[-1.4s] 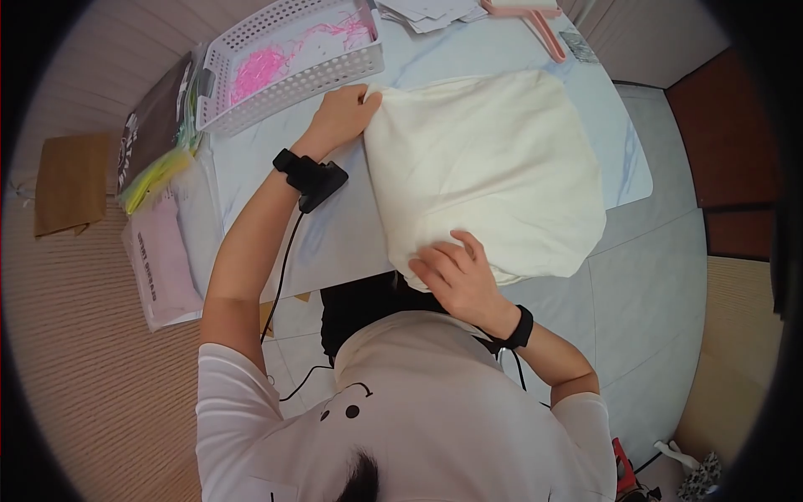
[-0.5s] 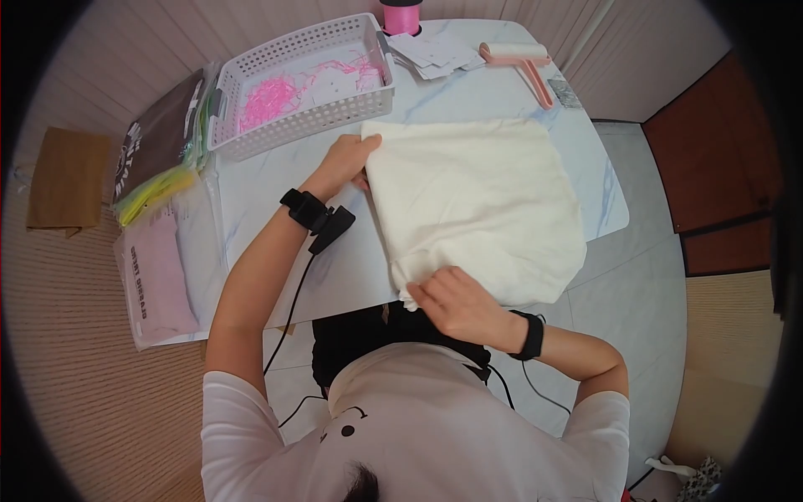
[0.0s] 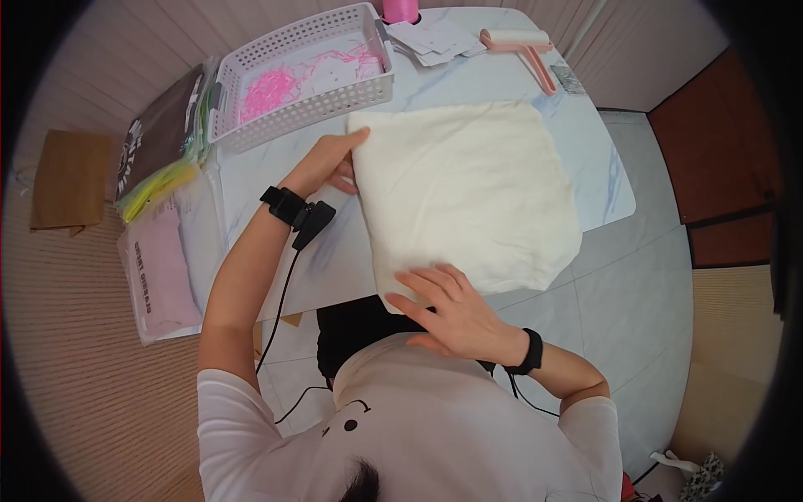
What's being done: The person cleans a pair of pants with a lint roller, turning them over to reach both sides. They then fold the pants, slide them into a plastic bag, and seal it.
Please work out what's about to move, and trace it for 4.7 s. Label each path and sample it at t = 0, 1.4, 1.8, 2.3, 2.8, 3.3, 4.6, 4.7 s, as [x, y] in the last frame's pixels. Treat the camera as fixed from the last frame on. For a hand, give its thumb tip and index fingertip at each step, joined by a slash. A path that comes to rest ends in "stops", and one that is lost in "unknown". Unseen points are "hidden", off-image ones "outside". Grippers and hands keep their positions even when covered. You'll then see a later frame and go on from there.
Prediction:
cream pants: [464, 198] [442, 60] [433, 218] [428, 214] [435, 211] [435, 212] [438, 225] [438, 224]
left hand: [367, 133]/[370, 156] [298, 68]/[298, 43] [341, 287]/[349, 290] [329, 246]/[332, 217] [367, 194]/[358, 155] [367, 183]/[359, 160] [469, 139]/[469, 133] [470, 137]/[464, 139]
right hand: [420, 325]/[401, 299] [591, 65]/[578, 43] [530, 244]/[531, 239] [533, 174]/[537, 165] [520, 185]/[532, 179] [511, 161]/[522, 155] [497, 138]/[497, 129] [496, 135]/[497, 128]

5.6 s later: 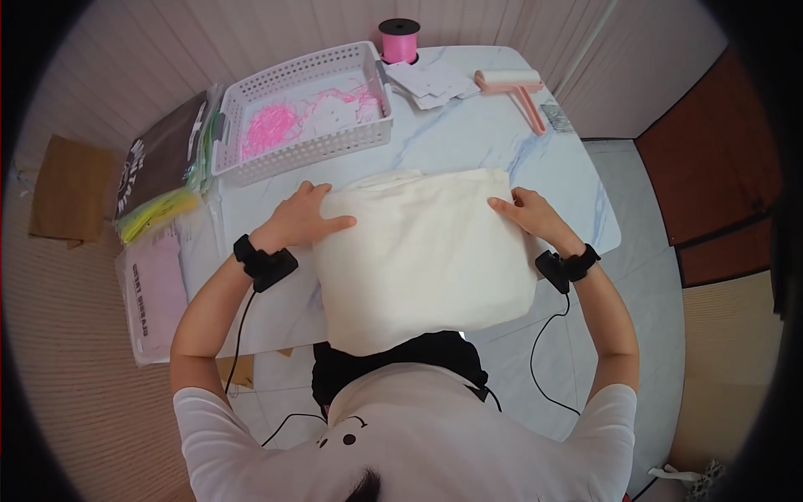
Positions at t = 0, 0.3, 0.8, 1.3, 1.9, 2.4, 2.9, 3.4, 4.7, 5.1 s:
cream pants: [424, 261] [424, 248] [420, 254] [427, 245] [423, 248] [428, 238] [443, 242] [456, 240] [463, 249] [464, 240]
left hand: [350, 217]/[329, 195] [341, 210]/[332, 192] [376, 183]/[375, 171] [328, 220]/[315, 213] [330, 252]/[336, 250] [346, 246]/[351, 244] [371, 296]/[362, 266] [362, 289]/[348, 251] [500, 185]/[502, 193] [510, 195]/[508, 185]
right hand: [494, 200]/[506, 204] [487, 176]/[498, 170] [428, 162]/[436, 154] [479, 154]/[496, 154] [509, 214]/[525, 209] [528, 207]/[537, 204] [542, 248]/[550, 251] [538, 256]/[552, 257] [533, 235]/[545, 231] [553, 218]/[549, 223]

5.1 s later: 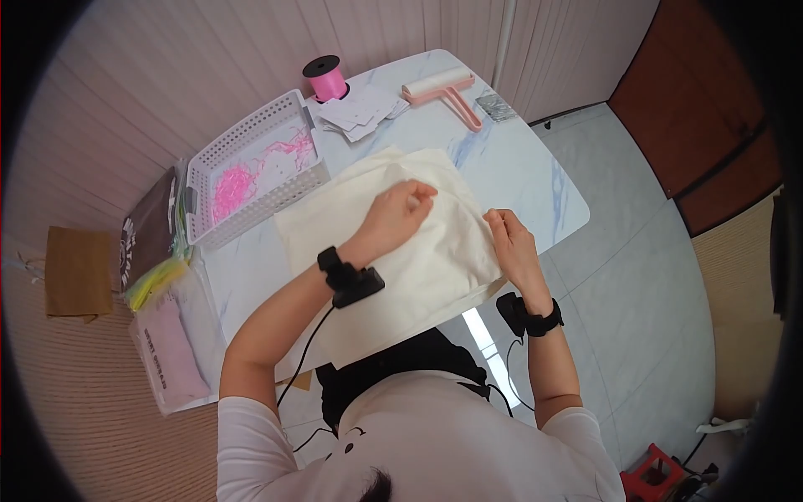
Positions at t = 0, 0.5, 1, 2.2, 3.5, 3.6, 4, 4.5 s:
cream pants: [399, 261] [386, 267] [387, 263] [394, 255] [389, 254] [392, 241] [347, 260] [340, 274]
left hand: [432, 207]/[432, 196] [415, 207]/[412, 189] [421, 196]/[412, 183] [428, 170]/[429, 157] [410, 164]/[409, 158] [394, 156]/[395, 158] [163, 239]/[152, 252] [152, 315]/[148, 304]
right hand: [486, 216]/[490, 221] [475, 266]/[478, 254] [487, 252]/[468, 235] [470, 254]/[480, 244] [455, 255]/[463, 223] [403, 286]/[404, 244] [432, 301]/[426, 278] [430, 298]/[427, 282]

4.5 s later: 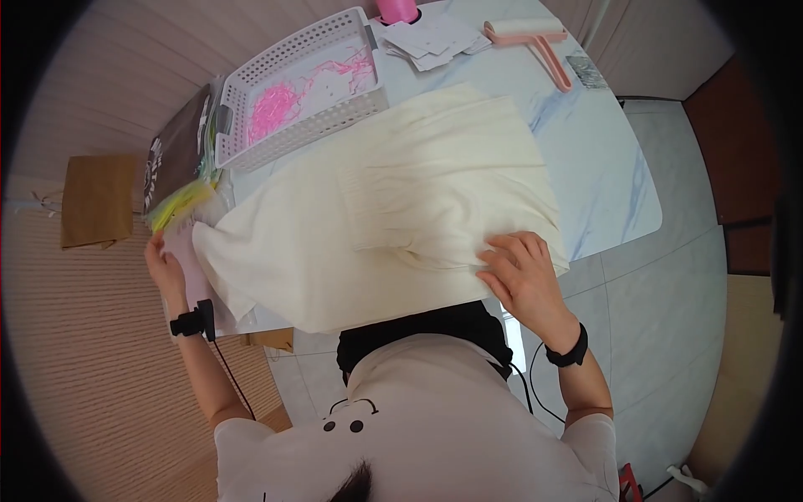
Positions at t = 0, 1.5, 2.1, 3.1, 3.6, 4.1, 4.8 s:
cream pants: [383, 213] [400, 227] [402, 214] [386, 223] [393, 213] [391, 208] [375, 224]
left hand: [168, 244]/[165, 232] [506, 96]/[487, 94] [452, 103]/[432, 103] [440, 185]/[447, 165] [373, 154]/[391, 134] [355, 149]/[355, 138] [371, 164]/[361, 143]
right hand: [486, 273]/[488, 255] [536, 274]/[535, 257] [476, 280]/[475, 261] [510, 163]/[495, 147] [493, 84]/[484, 86] [474, 73]/[472, 66] [487, 233]/[494, 200]

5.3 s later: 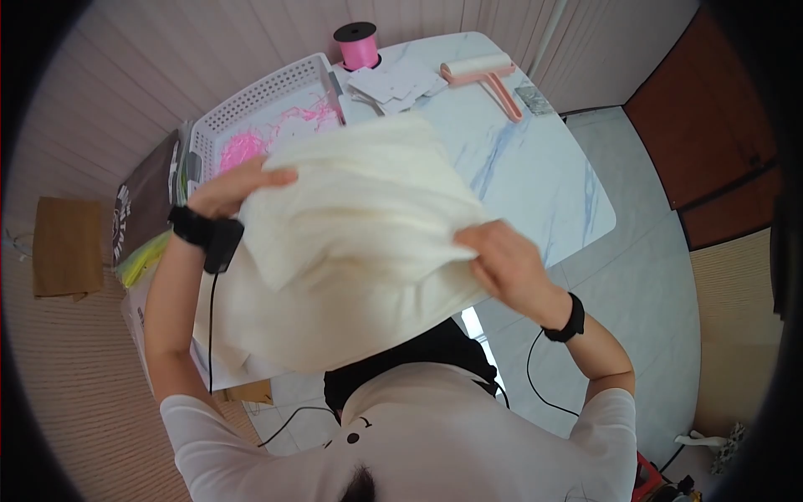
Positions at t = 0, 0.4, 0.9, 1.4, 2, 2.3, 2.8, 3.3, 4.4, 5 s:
cream pants: [349, 251] [360, 264] [374, 259] [379, 252] [323, 271] [294, 291] [265, 305] [268, 310] [398, 230] [366, 263]
left hand: [305, 182]/[316, 176] [349, 198]/[332, 179] [445, 127]/[436, 125] [440, 131]/[441, 105] [184, 309]/[176, 300] [204, 340]/[194, 341] [184, 337]/[197, 328] [190, 355]/[204, 343] [406, 288]/[417, 266] [230, 273]/[259, 256]
right hand: [471, 263]/[465, 240] [452, 205]/[473, 190] [483, 221]/[492, 216] [508, 244]/[524, 212] [423, 306]/[399, 254] [325, 324]/[300, 287] [272, 344]/[260, 313] [237, 345]/[237, 315] [452, 201]/[459, 185] [263, 223]/[265, 199]

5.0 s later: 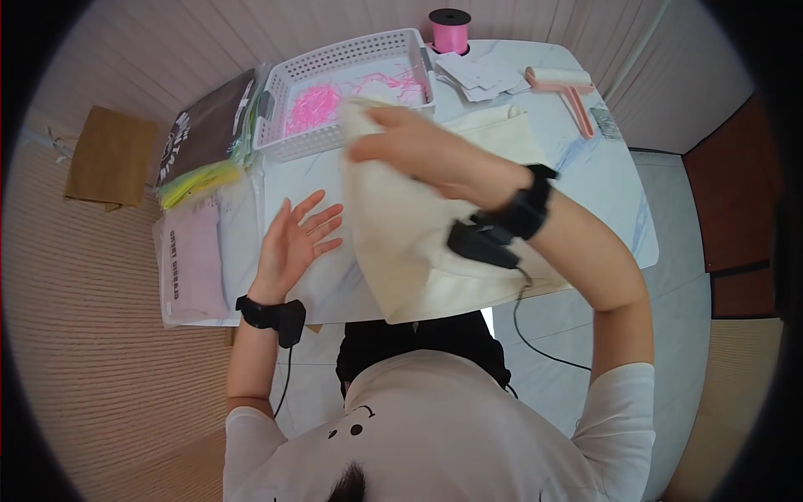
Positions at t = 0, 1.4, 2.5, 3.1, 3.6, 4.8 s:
cream pants: [433, 226] [445, 214] [397, 228] [364, 237] [376, 237] [467, 216]
left hand: [290, 205]/[322, 198] [342, 250]/[353, 220] [251, 234]/[243, 220] [241, 267]/[227, 273] [241, 263]/[230, 245] [354, 283]/[366, 243]
right hand: [349, 157]/[349, 139] [662, 123]/[661, 104] [498, 275]/[487, 215] [379, 283]/[367, 257] [577, 166]/[601, 166] [678, 142]/[668, 138]

